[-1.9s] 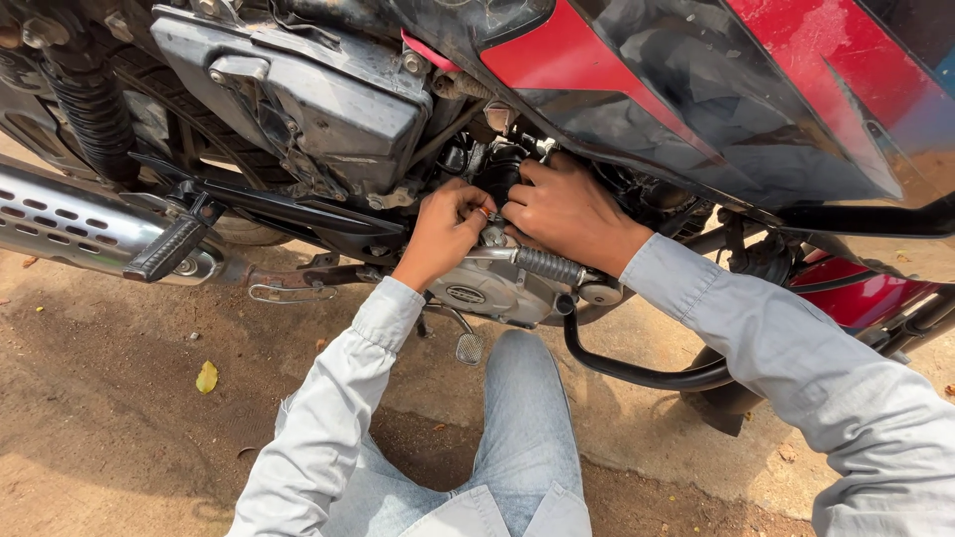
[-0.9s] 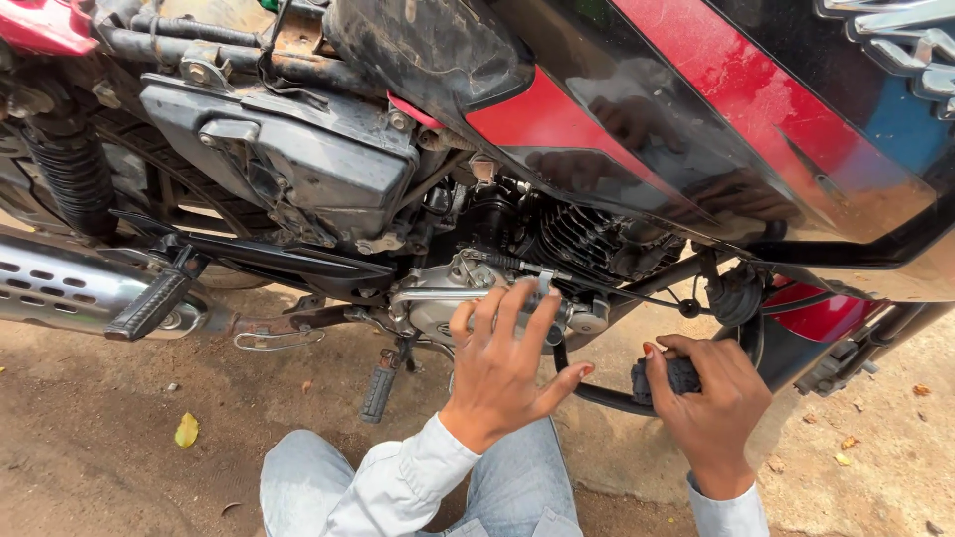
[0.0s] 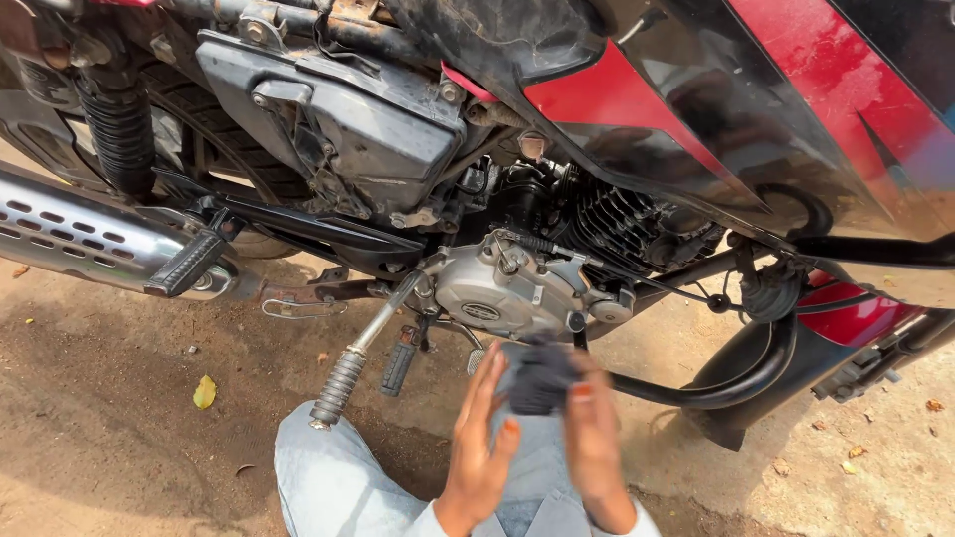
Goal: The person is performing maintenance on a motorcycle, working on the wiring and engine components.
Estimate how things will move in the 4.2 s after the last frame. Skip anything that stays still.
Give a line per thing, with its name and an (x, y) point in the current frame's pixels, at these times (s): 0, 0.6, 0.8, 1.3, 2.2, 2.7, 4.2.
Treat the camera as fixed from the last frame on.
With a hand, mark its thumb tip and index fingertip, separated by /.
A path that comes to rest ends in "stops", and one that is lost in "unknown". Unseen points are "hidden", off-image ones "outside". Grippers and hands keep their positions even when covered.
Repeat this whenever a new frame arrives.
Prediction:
left hand: (512, 414)/(501, 371) (527, 265)/(531, 239) (522, 251)/(531, 242) (518, 250)/(540, 238) (524, 251)/(541, 238) (525, 255)/(541, 240) (529, 261)/(543, 242)
right hand: (581, 389)/(571, 366) (588, 275)/(580, 269) (594, 257)/(576, 266) (594, 260)/(589, 269) (587, 265)/(592, 269) (593, 264)/(592, 270) (619, 284)/(602, 280)

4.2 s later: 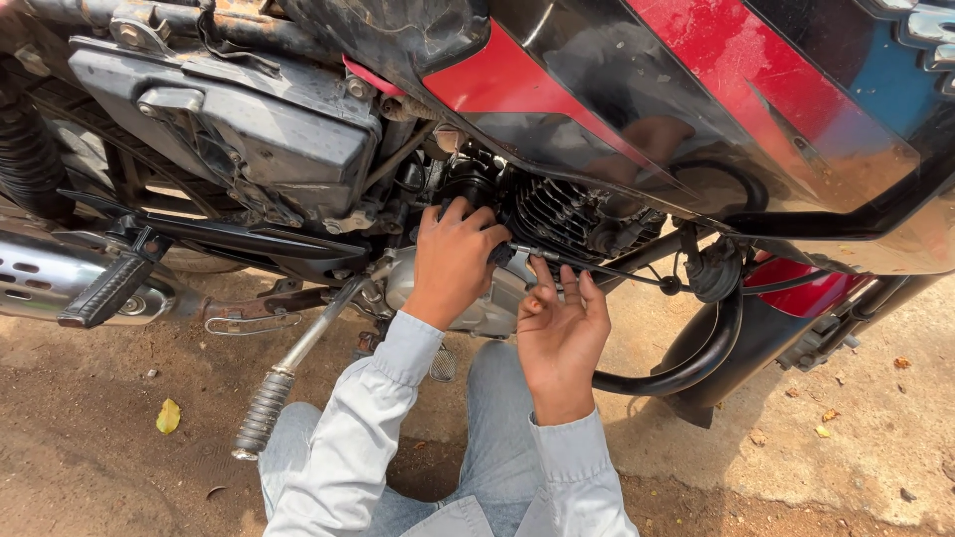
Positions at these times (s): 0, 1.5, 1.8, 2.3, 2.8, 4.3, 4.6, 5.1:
left hand: (490, 258)/(504, 237) (492, 260)/(504, 240) (493, 262)/(506, 241) (493, 260)/(506, 241) (493, 258)/(510, 236) (551, 303)/(519, 263) (549, 301)/(525, 248) (545, 293)/(522, 260)
right hand: (583, 277)/(566, 274) (603, 281)/(567, 271) (606, 286)/(573, 274) (608, 281)/(575, 270) (584, 298)/(563, 289) (660, 344)/(668, 363) stops

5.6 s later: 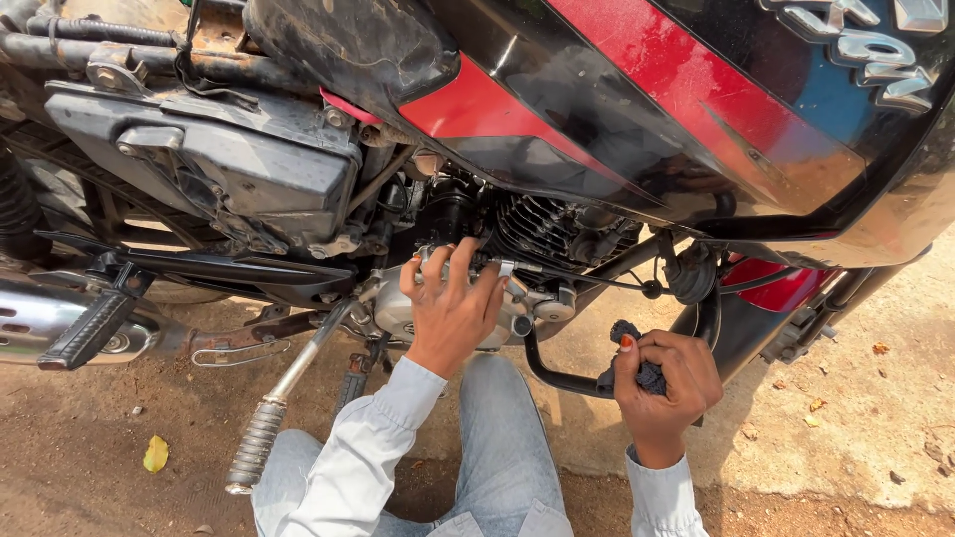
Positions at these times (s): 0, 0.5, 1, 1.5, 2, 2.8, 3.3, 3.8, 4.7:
dark cloth rag: (634, 367) (634, 368) (634, 369) (637, 369) (632, 367) (495, 368) hidden hidden hidden
left hand: (493, 276)/(491, 266) (488, 264)/(494, 253) (505, 275)/(494, 262) (512, 275)/(497, 253) (515, 272)/(515, 265) (478, 370)/(488, 388) outside outside outside
right hand: (631, 340)/(637, 354) (634, 340)/(639, 352) (633, 340)/(638, 353) (636, 340)/(640, 354) (627, 335)/(634, 349) (488, 370)/(493, 271) unknown

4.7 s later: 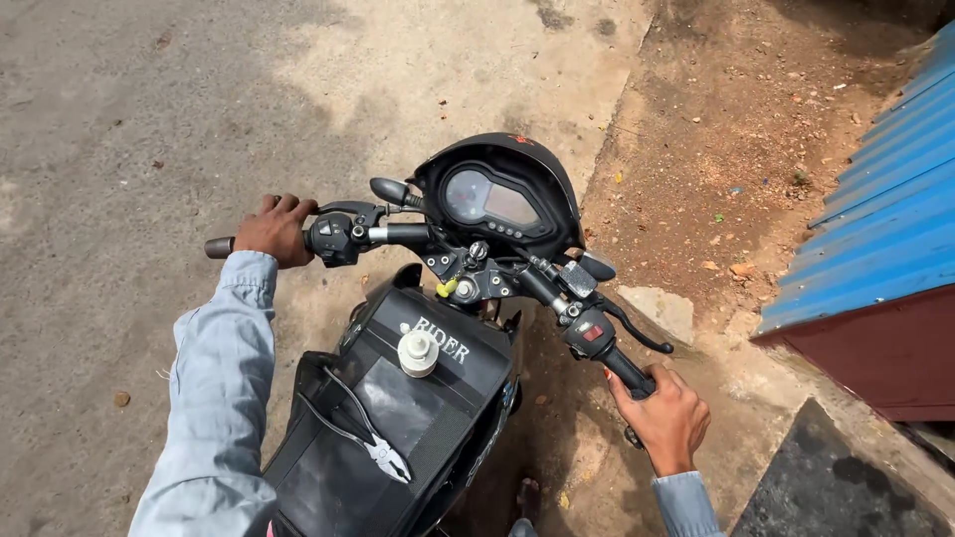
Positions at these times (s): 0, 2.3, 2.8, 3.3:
dark cloth rag: (634, 436) (651, 343) (650, 345) (647, 354)
right hand: (614, 373)/(649, 369) (622, 327)/(661, 332) (617, 329)/(658, 334) (616, 335)/(657, 339)

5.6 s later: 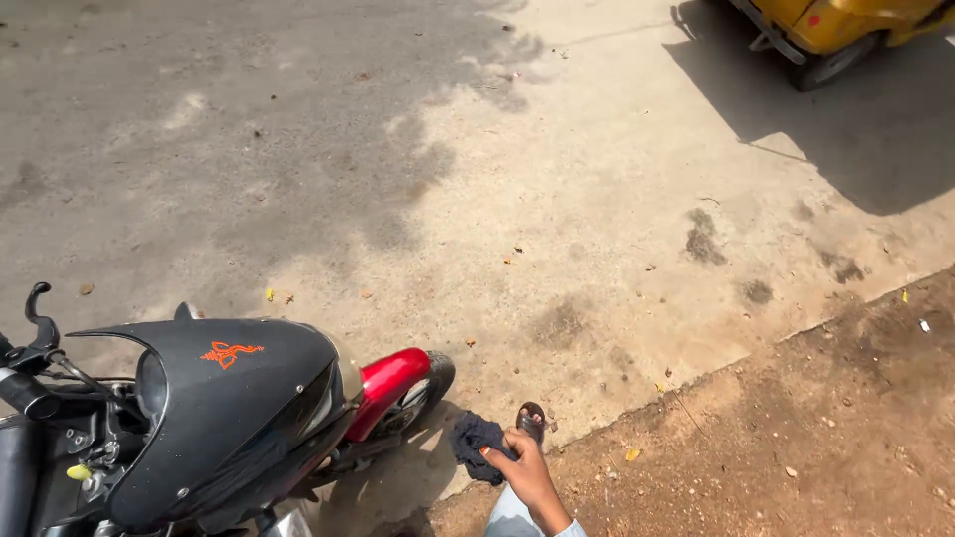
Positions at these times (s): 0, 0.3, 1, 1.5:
dark cloth rag: (477, 445) (508, 355) (333, 183) (112, 357)
right hand: (483, 453)/(506, 457) (515, 355)/(531, 355) (340, 181)/(321, 176) (97, 190)/(90, 197)

